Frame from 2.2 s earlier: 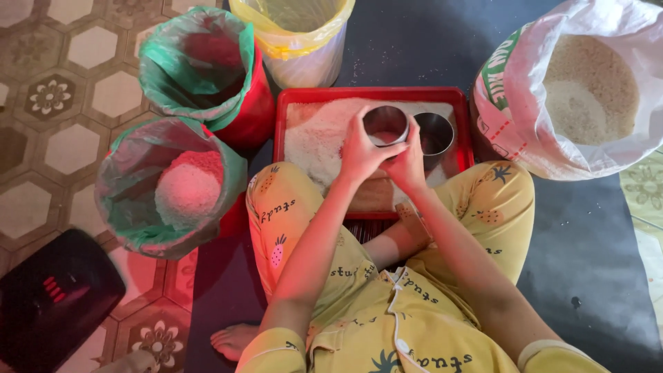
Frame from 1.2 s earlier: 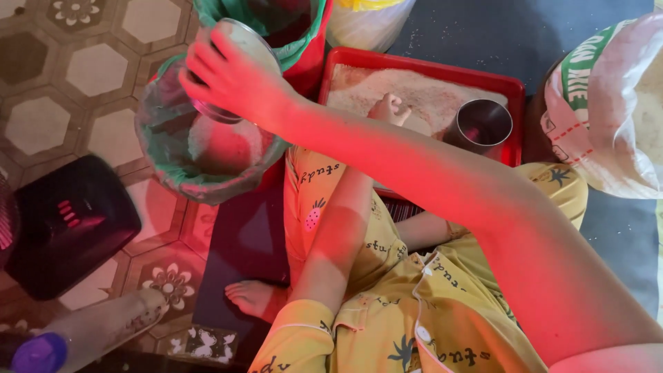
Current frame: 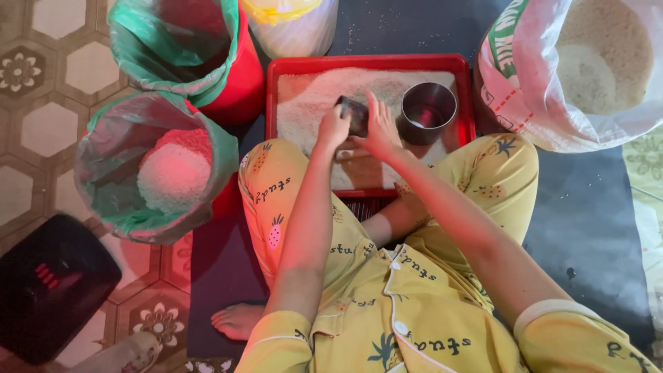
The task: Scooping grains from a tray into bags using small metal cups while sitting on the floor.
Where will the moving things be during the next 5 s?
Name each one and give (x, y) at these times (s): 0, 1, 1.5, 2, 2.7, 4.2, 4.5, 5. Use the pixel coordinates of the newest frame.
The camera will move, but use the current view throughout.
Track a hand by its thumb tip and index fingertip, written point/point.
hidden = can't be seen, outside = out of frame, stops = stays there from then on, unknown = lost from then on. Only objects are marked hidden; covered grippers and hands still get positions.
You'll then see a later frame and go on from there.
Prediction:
small shiny steel cup: (353, 115) (322, 109) (324, 111) (322, 111) (325, 114) (324, 110) (348, 115) (351, 117)
dark metal can with gold label: (427, 112) (427, 112) (413, 131) (378, 113) (391, 125) (426, 97) (412, 114) (405, 118)
pale cylindrical leveling stick: (353, 154) (367, 78) stops
left hand: (350, 111)/(347, 112) (308, 97)/(307, 100) (315, 99)/(306, 99) (312, 99)/(302, 100) (318, 102)/(309, 101) (338, 113)/(338, 111) (361, 121)/(362, 119) (339, 100)/(328, 105)
right hand: (350, 139)/(368, 91) (397, 102)/(410, 73) (398, 157)/(403, 154) (372, 135)/(373, 129) (409, 114)/(415, 117) (407, 125)/(432, 86) (388, 140)/(423, 104) (387, 131)/(426, 112)

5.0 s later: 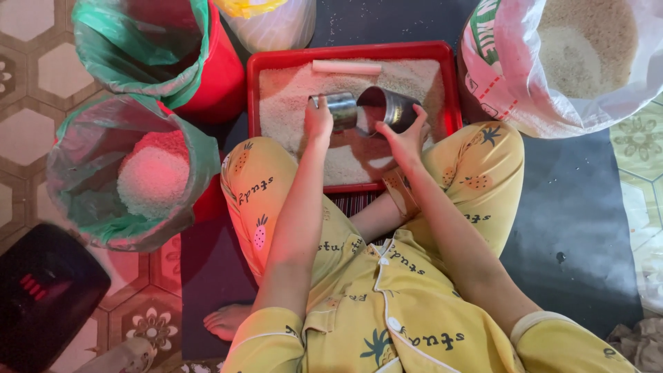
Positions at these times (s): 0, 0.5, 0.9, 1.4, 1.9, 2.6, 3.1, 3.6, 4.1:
small shiny steel cup: (336, 111) (314, 91) (353, 105) (350, 103) (349, 119) stops
dark metal can with gold label: (388, 111) (394, 96) (401, 94) (392, 71) (379, 69) (407, 98) (409, 99) stops
pale cylindrical leveling stick: (347, 67) (347, 67) (347, 67) (347, 67) (347, 67) (352, 73) (344, 93) (326, 77) (346, 97)
left hand: (323, 94)/(313, 99) (329, 94)/(325, 93) (357, 121)/(362, 126) (359, 120)/(358, 126) (328, 106)/(326, 96) (342, 78)/(344, 62) (334, 84)/(338, 86) (323, 91)/(317, 78) (344, 107)/(342, 90)
right hand: (372, 124)/(412, 104) (400, 103)/(430, 102) (408, 103)/(437, 101) (375, 109)/(406, 65) (372, 105)/(381, 71) (387, 129)/(412, 88) (386, 129)/(415, 91) (387, 126)/(417, 89) (387, 123)/(421, 91)

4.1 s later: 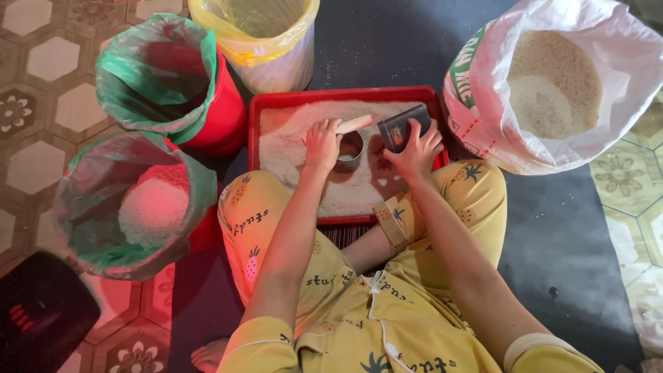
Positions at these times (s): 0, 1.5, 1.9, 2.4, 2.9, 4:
small shiny steel cup: (348, 151) (345, 144) (349, 143) (329, 108) (89, 252) (88, 201)
pale cylindrical leveling stick: (344, 127) (350, 176) stops
left hand: (342, 137)/(340, 122) (358, 163)/(335, 122) (359, 163)/(338, 124) (355, 123)/(309, 82) (90, 270)/(24, 233) (116, 228)/(94, 167)

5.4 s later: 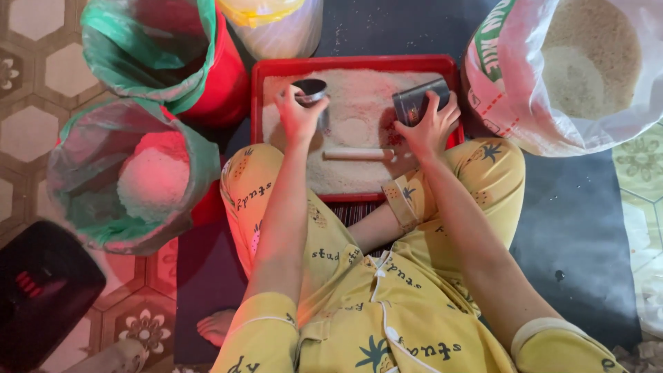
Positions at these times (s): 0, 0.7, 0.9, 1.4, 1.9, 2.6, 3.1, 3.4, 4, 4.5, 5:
small shiny steel cup: (312, 100) (319, 116) (339, 120) (343, 106) (353, 112) (356, 121) stops
dark metal can with gold label: (422, 102) (400, 105) (392, 119) (396, 113) (408, 105) (393, 79) (388, 81) (399, 88) (424, 104) stops
pale cylindrical leveling stick: (358, 154) (358, 154) (358, 154) (358, 154) (358, 154) (358, 154) (359, 154) (358, 153) (361, 115) (365, 106) (356, 157)
left hand: (330, 100)/(304, 93) (336, 121)/(334, 115) (356, 126)/(354, 121) (336, 98)/(324, 99) (357, 130)/(364, 129) (327, 134)/(329, 129) (358, 151)/(358, 144) (363, 151)/(366, 146) (356, 116)/(354, 114) (362, 112)/(360, 104) (377, 140)/(362, 107)
right hand: (395, 125)/(428, 94) (383, 135)/(401, 102) (367, 139)/(397, 111) (386, 117)/(420, 104) (399, 113)/(436, 102) (374, 115)/(400, 80) (375, 118)/(390, 84) (389, 121)/(399, 92) (400, 121)/(433, 95) stops

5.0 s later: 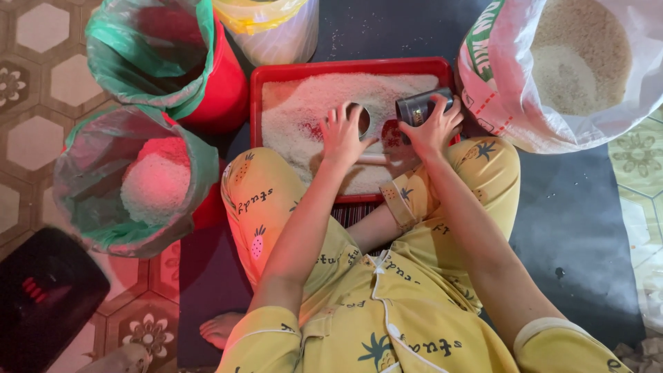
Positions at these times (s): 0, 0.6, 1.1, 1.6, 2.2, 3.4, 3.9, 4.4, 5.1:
small shiny steel cup: (356, 120) (353, 121) (347, 106) (145, 156) (76, 259) (14, 213) (9, 211) outside (50, 199)
left hand: (376, 141)/(361, 108) (374, 136)/(336, 104) (375, 117)/(329, 94) (196, 165)/(84, 139) (117, 245)/(25, 230) (66, 229)/outside (56, 225)/outside (30, 224)/outside (87, 198)/(90, 162)

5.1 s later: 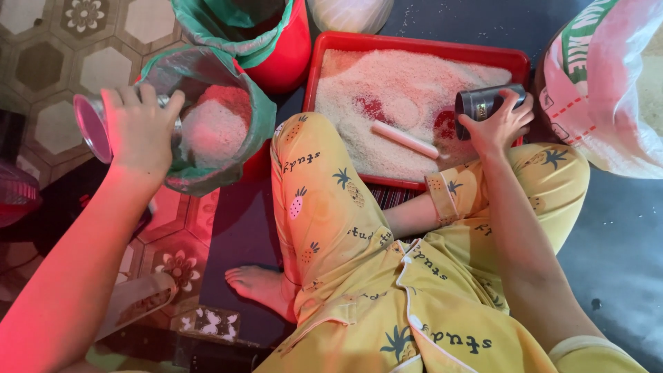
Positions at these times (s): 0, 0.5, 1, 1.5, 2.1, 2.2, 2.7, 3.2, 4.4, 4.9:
small shiny steel cup: (126, 125) (340, 54) (429, 143) (396, 101) (367, 106) (371, 109) (393, 124) (379, 107) (418, 112) (420, 112)
dark metal can with gold label: (490, 107) (493, 105) (488, 107) (488, 109) (488, 116) (483, 120) (445, 128) (473, 111) (474, 106) (473, 73)
left hand: (155, 133)/(164, 99) (357, 83)/(332, 14) (438, 167)/(423, 118) (413, 119)/(381, 86) (386, 119)/(360, 88) (389, 123)/(365, 93) (414, 120)/(380, 114) (401, 112)/(365, 87) (425, 139)/(424, 91) (428, 140)/(422, 93)
right hand: (463, 119)/(502, 93) (465, 119)/(504, 93) (460, 121)/(499, 99) (459, 123)/(499, 100) (453, 127)/(497, 109) (447, 132)/(489, 115) (415, 138)/(456, 120) (441, 116)/(483, 104) (458, 119)/(505, 105) (439, 104)/(479, 77)

